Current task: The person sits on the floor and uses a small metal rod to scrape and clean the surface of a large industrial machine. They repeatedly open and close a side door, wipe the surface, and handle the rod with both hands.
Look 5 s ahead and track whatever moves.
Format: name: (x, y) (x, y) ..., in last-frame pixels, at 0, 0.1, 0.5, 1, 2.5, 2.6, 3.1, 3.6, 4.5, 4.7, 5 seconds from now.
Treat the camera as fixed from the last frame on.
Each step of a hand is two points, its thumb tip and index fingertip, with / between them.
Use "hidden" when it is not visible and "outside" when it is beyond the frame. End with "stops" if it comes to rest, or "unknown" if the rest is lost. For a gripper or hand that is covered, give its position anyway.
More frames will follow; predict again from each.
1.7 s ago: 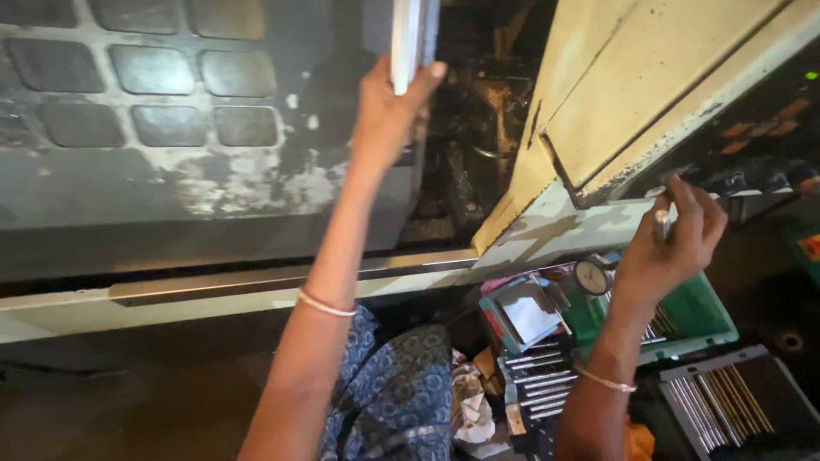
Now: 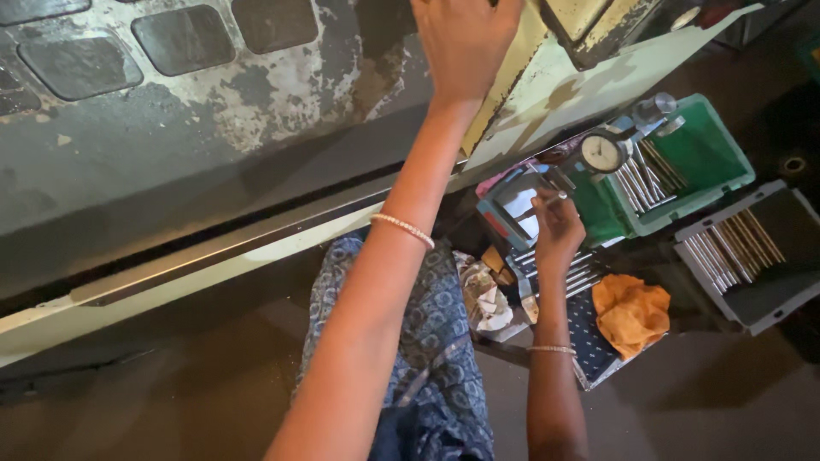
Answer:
small steel rod: (553, 196) (548, 200) (536, 206) (543, 191) (553, 177) (548, 185) (447, 228) (444, 236) (453, 268) (482, 282) (455, 252)
slotted metal snap gauge: hidden hidden hidden hidden hidden hidden (430, 235) (434, 239) (446, 265) (424, 253) (401, 219)
right hand: (533, 204)/(540, 197) (527, 207)/(535, 198) (515, 211)/(520, 205) (525, 194)/(532, 184) (563, 180)/(573, 165) (552, 193)/(562, 177) (455, 246)/(448, 236) (459, 249)/(458, 231) (437, 287)/(440, 282) (457, 276)/(459, 288) (435, 257)/(428, 257)

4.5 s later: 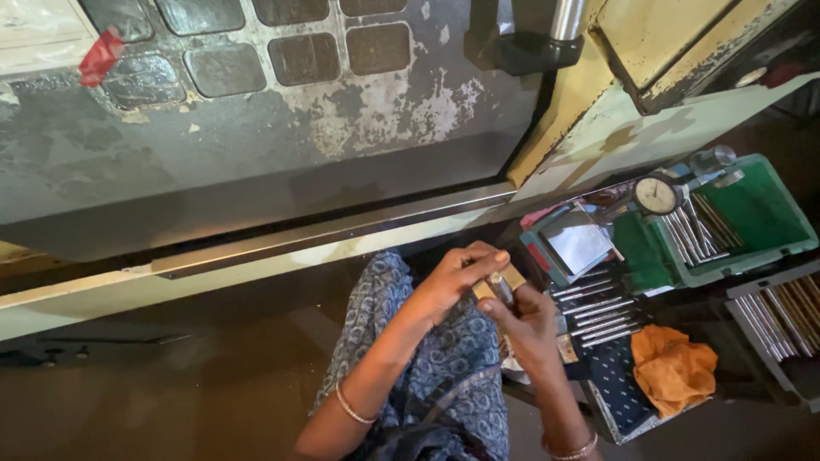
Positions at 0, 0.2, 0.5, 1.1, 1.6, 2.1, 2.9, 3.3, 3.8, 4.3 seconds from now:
small steel rod: (502, 288) (530, 305) (507, 273) (493, 305) (502, 264) (482, 271) (487, 280) (535, 297) (450, 289) (504, 284)
slotted metal snap gauge: (498, 283) (477, 270) (463, 234) (424, 282) (464, 266) (469, 272) (484, 282) (459, 262) (447, 268) (502, 262)
left hand: (499, 258)/(503, 274) (471, 242)/(479, 250) (444, 224)/(466, 227) (420, 233)/(444, 260) (444, 240)/(457, 269) (459, 238)/(466, 277) (479, 246)/(485, 272) (455, 237)/(462, 261) (434, 239)/(444, 253) (495, 229)/(501, 234)
right hand: (486, 305)/(488, 301) (506, 296)/(506, 308) (487, 275)/(479, 275) (491, 282)/(493, 266) (516, 279)/(511, 267) (495, 297)/(496, 278) (490, 294)/(484, 285) (494, 287)/(501, 295) (457, 292)/(465, 279) (516, 294)/(527, 270)

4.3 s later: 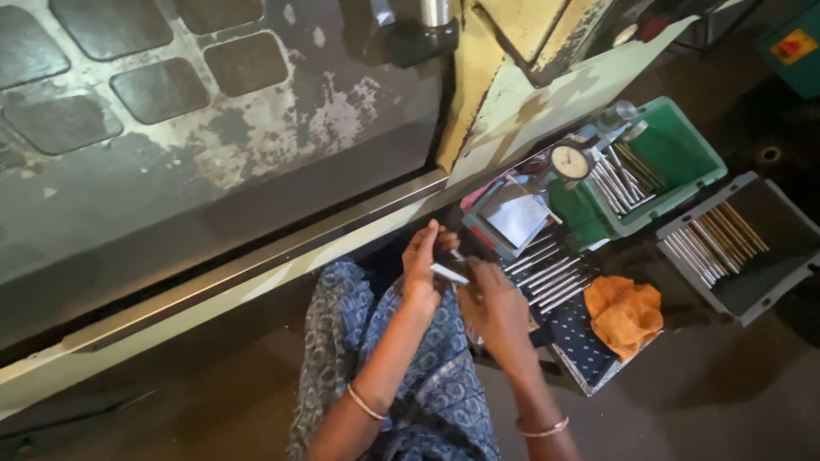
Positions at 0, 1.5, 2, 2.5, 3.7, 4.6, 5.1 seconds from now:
small steel rod: (452, 275) (611, 187) (627, 184) (627, 184) (627, 184) hidden hidden
slotted metal snap gauge: (447, 254) (508, 285) (521, 295) (522, 302) hidden hidden hidden
small steel rod: hidden hidden hidden hidden (567, 285) (533, 293) (485, 309)
left hand: (433, 222)/(440, 226) (510, 256)/(512, 255) (529, 279)/(514, 260) (516, 273)/(508, 270) (538, 277)/(522, 280) (532, 311)/(542, 279) (478, 315)/(493, 305)
right hand: (462, 286)/(469, 259) (604, 170)/(604, 175) (590, 253)/(594, 237) (600, 268)/(601, 253) (574, 261)/(599, 252) (554, 257)/(539, 281) (515, 260)/(494, 281)

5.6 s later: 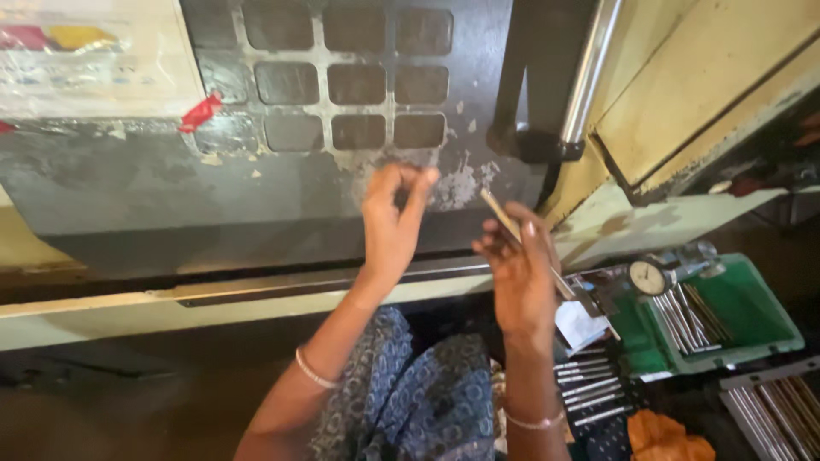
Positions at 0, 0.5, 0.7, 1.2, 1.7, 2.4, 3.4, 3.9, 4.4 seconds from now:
small steel rod: (523, 241) (456, 105) (452, 108) (489, 131) (471, 128) (471, 126) (490, 132) (486, 125) (467, 131)
left hand: (430, 178)/(423, 181) (418, 82)/(383, 28) stops
right hand: (531, 229)/(511, 210) (441, 101)/(450, 72) (439, 101)/(446, 74) (484, 115)/(506, 99) (463, 112)/(480, 84) (463, 109)/(468, 92) (474, 107)/(489, 94) (464, 105)/(480, 91) (462, 114)/(459, 97)

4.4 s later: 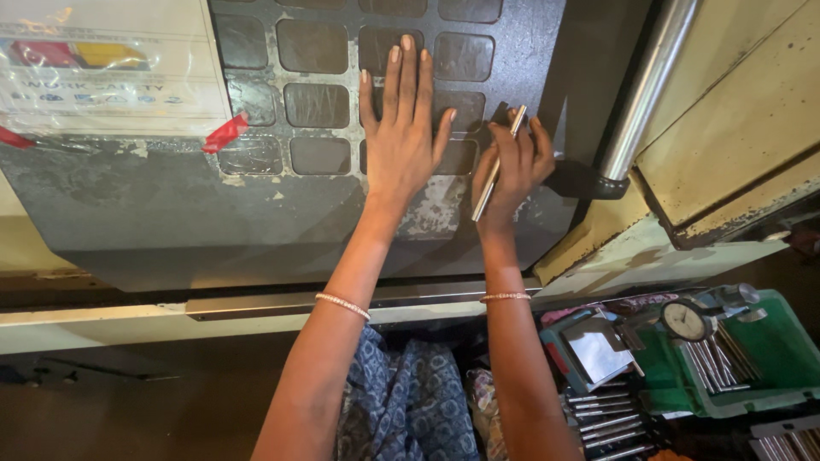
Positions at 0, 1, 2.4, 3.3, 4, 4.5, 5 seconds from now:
small steel rod: (500, 163) (530, 171) (498, 166) stops
left hand: (453, 110)/(420, 53) (451, 110)/(421, 53) (450, 109)/(418, 54) (435, 106)/(422, 55) (437, 105)/(423, 53) unknown
right hand: (495, 145)/(493, 127) (522, 145)/(536, 134) (494, 143)/(494, 124) (495, 143)/(497, 125) stops

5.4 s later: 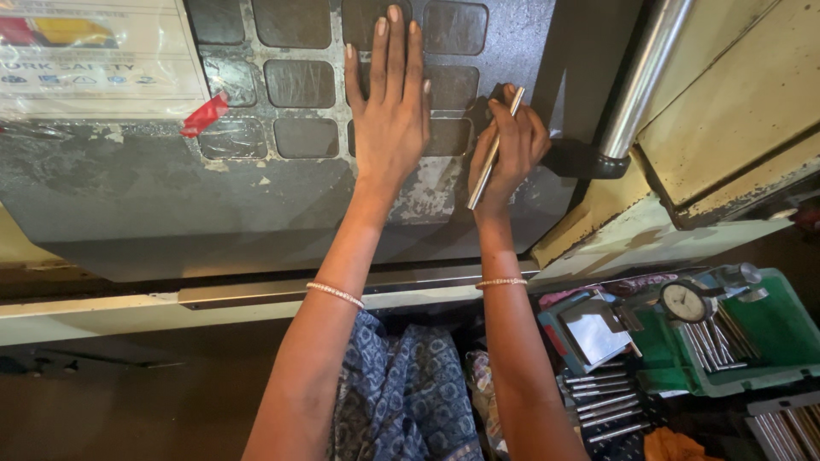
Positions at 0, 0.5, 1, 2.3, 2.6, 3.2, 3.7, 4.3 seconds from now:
left hand: (426, 83)/(410, 27) (426, 83)/(411, 29) (426, 81)/(411, 26) (428, 82)/(413, 27) (428, 82)/(413, 27) (457, 92)/(412, 27) (426, 85)/(411, 26) (429, 91)/(413, 26)

